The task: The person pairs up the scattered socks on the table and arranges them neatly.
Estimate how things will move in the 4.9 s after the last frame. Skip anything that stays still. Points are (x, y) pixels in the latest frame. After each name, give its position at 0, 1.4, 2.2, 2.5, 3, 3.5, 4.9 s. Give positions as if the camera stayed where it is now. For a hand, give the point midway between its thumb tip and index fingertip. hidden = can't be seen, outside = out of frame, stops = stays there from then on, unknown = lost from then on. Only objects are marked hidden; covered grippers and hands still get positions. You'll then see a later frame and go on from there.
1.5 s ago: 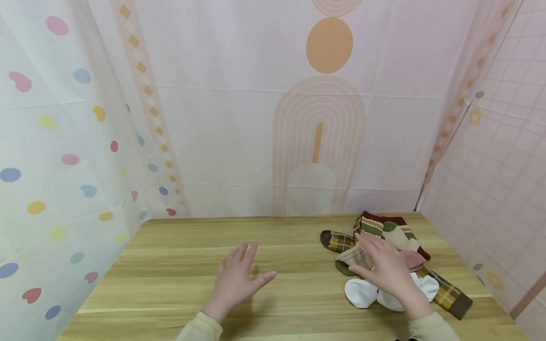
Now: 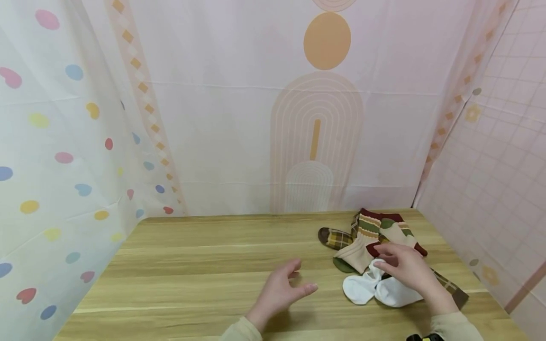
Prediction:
white ankle sock: (363, 285) (364, 285) (365, 281) (364, 280) (361, 278) (356, 273) (335, 256)
left hand: (295, 271) (314, 276) (327, 273) (327, 271) (328, 273) (324, 272) (295, 250)
right hand: (360, 254) (363, 262) (362, 257) (362, 258) (360, 256) (360, 253) (348, 242)

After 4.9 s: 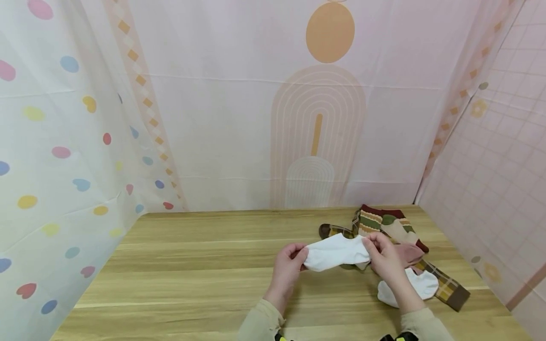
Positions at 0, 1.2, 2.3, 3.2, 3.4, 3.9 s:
white ankle sock: (336, 253) (307, 244) (289, 247) stops
left hand: (296, 247) (270, 236) (256, 238) (253, 235) stops
right hand: (350, 239) (319, 234) (299, 239) (295, 238) (295, 239) (301, 239)

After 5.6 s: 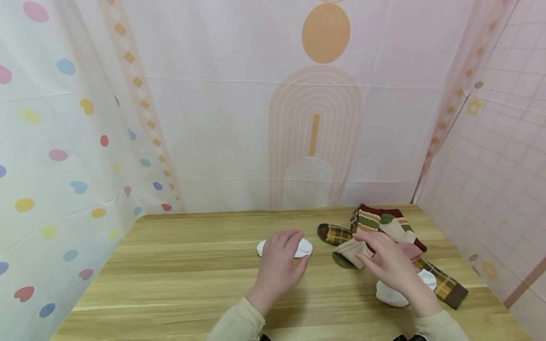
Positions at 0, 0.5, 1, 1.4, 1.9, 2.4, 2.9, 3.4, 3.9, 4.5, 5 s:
white ankle sock: (397, 295) (397, 295) (397, 295) (397, 295) (397, 295) (397, 295) (403, 285) (402, 286) (396, 283) (387, 281) (382, 282)
left hand: (293, 245) (305, 253) (318, 261) (329, 267) (339, 273) (347, 277) (353, 280) (353, 280) (351, 279) (349, 278) (346, 282)
right hand: (342, 245) (360, 254) (384, 253) (392, 257) (404, 263) (406, 270) (407, 271) (410, 276) (405, 272) (396, 270) (392, 267)

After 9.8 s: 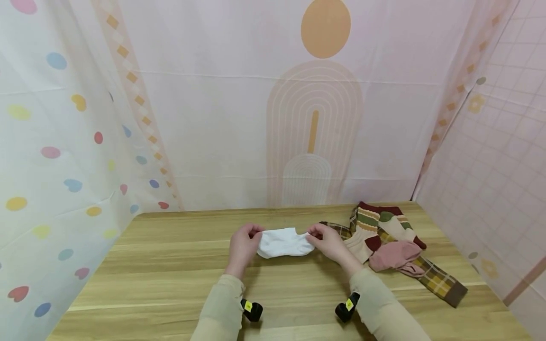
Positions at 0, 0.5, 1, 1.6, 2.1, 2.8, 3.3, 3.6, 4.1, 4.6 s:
white ankle sock: (271, 257) (271, 257) (271, 257) (271, 257) (285, 255) (285, 256) (284, 255) (284, 250) (285, 242) (285, 236)
white ankle sock: (285, 242) (284, 243) (284, 244) (286, 244) (284, 243) (284, 245) (284, 243) (284, 239) (285, 232) (284, 228)
left hand: (250, 232) (249, 232) (247, 231) (260, 234) (261, 245) (256, 252) (257, 251) (258, 248) (259, 239) (261, 234)
right hand: (294, 235) (292, 236) (290, 236) (286, 235) (281, 241) (282, 247) (282, 245) (283, 240) (284, 234) (284, 232)

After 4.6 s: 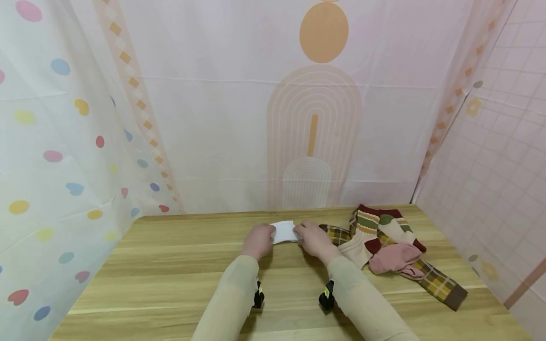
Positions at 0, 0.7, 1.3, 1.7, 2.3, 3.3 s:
white ankle sock: (284, 239) (284, 238) (285, 235) (284, 229) stops
left hand: (261, 236) (262, 243) (266, 255) (266, 248) (268, 238) (280, 237)
right hand: (284, 235) (285, 239) (287, 241) (286, 235) (289, 235) (320, 235)

